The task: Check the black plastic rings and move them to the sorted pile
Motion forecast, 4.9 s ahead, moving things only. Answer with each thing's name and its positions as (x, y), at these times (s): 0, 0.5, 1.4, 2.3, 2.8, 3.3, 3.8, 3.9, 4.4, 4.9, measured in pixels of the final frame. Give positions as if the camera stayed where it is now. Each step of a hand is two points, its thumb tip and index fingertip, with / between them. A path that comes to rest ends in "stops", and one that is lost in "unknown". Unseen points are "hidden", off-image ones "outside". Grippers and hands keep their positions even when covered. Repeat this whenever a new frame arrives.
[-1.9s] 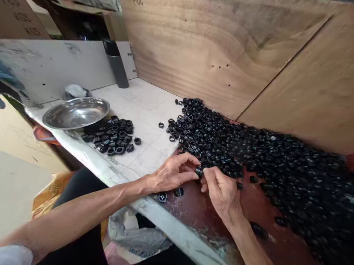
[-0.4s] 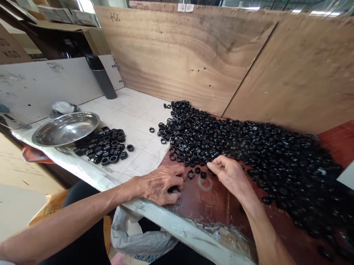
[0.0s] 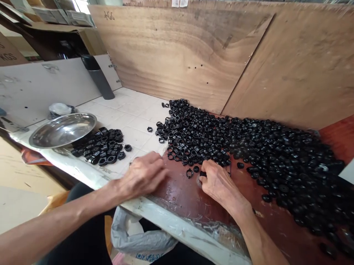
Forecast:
black plastic ring: (150, 178) (128, 167) stops
black plastic ring: (203, 174) (191, 169) (189, 162) (190, 162) (190, 160) (189, 161) (188, 165) (189, 159) (188, 168) (171, 184)
left hand: (166, 168)/(163, 171) (187, 177)/(192, 166) (192, 170)/(188, 154) (191, 168)/(192, 162) (192, 165)/(191, 158) (191, 165)/(192, 159) (190, 162)/(189, 157) (190, 162)/(189, 158) (191, 170)/(192, 168) (184, 165)/(185, 156)
right hand: (208, 176)/(205, 177) (193, 166)/(193, 169) (196, 166)/(194, 161) (195, 163)/(194, 163) (196, 163)/(194, 161) (196, 163)/(197, 172) (196, 164)/(199, 176) (195, 164)/(194, 164) (191, 166)/(193, 172) (197, 173)/(197, 173)

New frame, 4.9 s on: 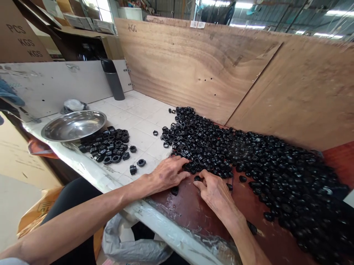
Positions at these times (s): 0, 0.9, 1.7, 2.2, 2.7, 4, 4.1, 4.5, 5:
black plastic ring: (198, 179) (193, 168) (194, 169) (194, 170) (195, 172) (192, 177) (192, 175) hidden hidden
left hand: (188, 172)/(189, 164) (189, 172)/(191, 164) (194, 174)/(195, 167) (196, 177)/(197, 169) (195, 179)/(198, 171) (190, 179)/(195, 178) (188, 184)/(194, 183) (167, 181)/(166, 185) (184, 177)/(184, 180)
right hand: (199, 182)/(199, 182) (197, 171)/(194, 167) (199, 174)/(198, 169) (200, 172)/(197, 173) (200, 171)/(201, 184) (192, 174)/(192, 180) (191, 177)/(194, 188) (193, 178)/(190, 172) (193, 177)/(192, 174)

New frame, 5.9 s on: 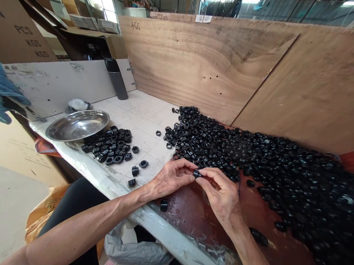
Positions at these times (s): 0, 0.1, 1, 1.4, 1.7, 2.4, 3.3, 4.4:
black plastic ring: (197, 174) (197, 174) (196, 172) (196, 172) (196, 174) (196, 174) (197, 182) (161, 178)
left hand: (199, 178)/(198, 170) (198, 178)/(198, 170) (198, 177)/(197, 169) (198, 176)/(196, 169) (198, 177)/(197, 170) (199, 179)/(198, 172) (192, 185)/(202, 181) (179, 204)/(180, 204)
right hand: (200, 178)/(199, 174) (201, 177)/(202, 168) (197, 180)/(199, 189) (198, 180)/(199, 184) (199, 179)/(200, 187) (201, 178)/(198, 178) (198, 175)/(199, 185) (204, 175)/(207, 186)

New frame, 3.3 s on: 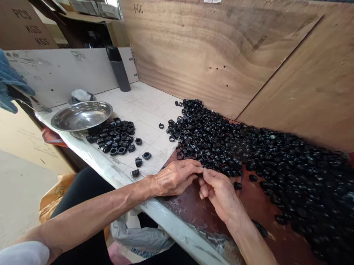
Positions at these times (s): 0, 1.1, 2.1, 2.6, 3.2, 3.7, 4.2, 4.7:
black plastic ring: (200, 174) (164, 170) hidden hidden hidden hidden hidden hidden
black plastic ring: hidden hidden (205, 174) (194, 172) stops
left hand: (195, 176)/(205, 173) (181, 194)/(182, 194) (182, 164)/(184, 157) (188, 175)/(194, 165) (193, 174)/(196, 166) (193, 173)/(196, 167) stops
right hand: (202, 167)/(201, 177) (207, 167)/(209, 179) (206, 174)/(204, 174) (196, 173)/(196, 167) (198, 172)/(196, 171) (199, 174)/(196, 168) (198, 173)/(197, 167) (198, 167)/(197, 171)

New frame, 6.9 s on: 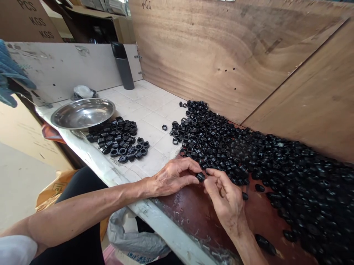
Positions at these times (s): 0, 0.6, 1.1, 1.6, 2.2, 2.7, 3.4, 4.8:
black plastic ring: hidden hidden hidden hidden hidden (209, 176) (204, 176) (201, 173)
left hand: (200, 181)/(203, 176) (200, 179)/(202, 172) (202, 183)/(202, 175) (202, 182)/(203, 176) (175, 164)/(170, 165) (197, 174)/(197, 172) (204, 179)/(204, 171) (203, 176)/(203, 171)
right hand: (208, 180)/(205, 177) (204, 183)/(203, 176) (205, 181)/(203, 178) (201, 180)/(202, 180) (215, 179)/(213, 171) (208, 177)/(208, 173) (207, 179)/(206, 172) (206, 182)/(205, 191)

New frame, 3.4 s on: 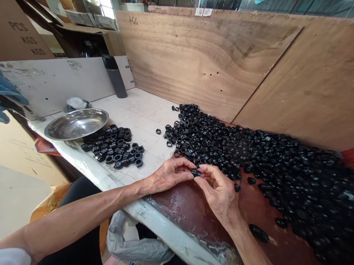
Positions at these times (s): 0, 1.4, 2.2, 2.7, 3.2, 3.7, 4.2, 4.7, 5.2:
black plastic ring: (196, 173) (192, 170) (193, 173) (172, 168) (153, 162) stops
black plastic ring: hidden hidden hidden hidden (209, 176) (201, 174) (202, 171) stops
left hand: (195, 175)/(196, 169) (194, 173)/(195, 168) (193, 176)/(197, 172) (182, 167)/(178, 163) (189, 172)/(196, 168) (197, 176)/(198, 168) (200, 175)/(205, 166) (202, 177)/(204, 170) (201, 176)/(203, 169)
right hand: (199, 175)/(197, 169) (197, 178)/(198, 187) (193, 176)/(193, 179) (230, 200)/(234, 200) (207, 179)/(207, 176) (201, 177)/(204, 174) (205, 174)/(206, 166) (206, 174)/(204, 171) (208, 173)/(205, 163)

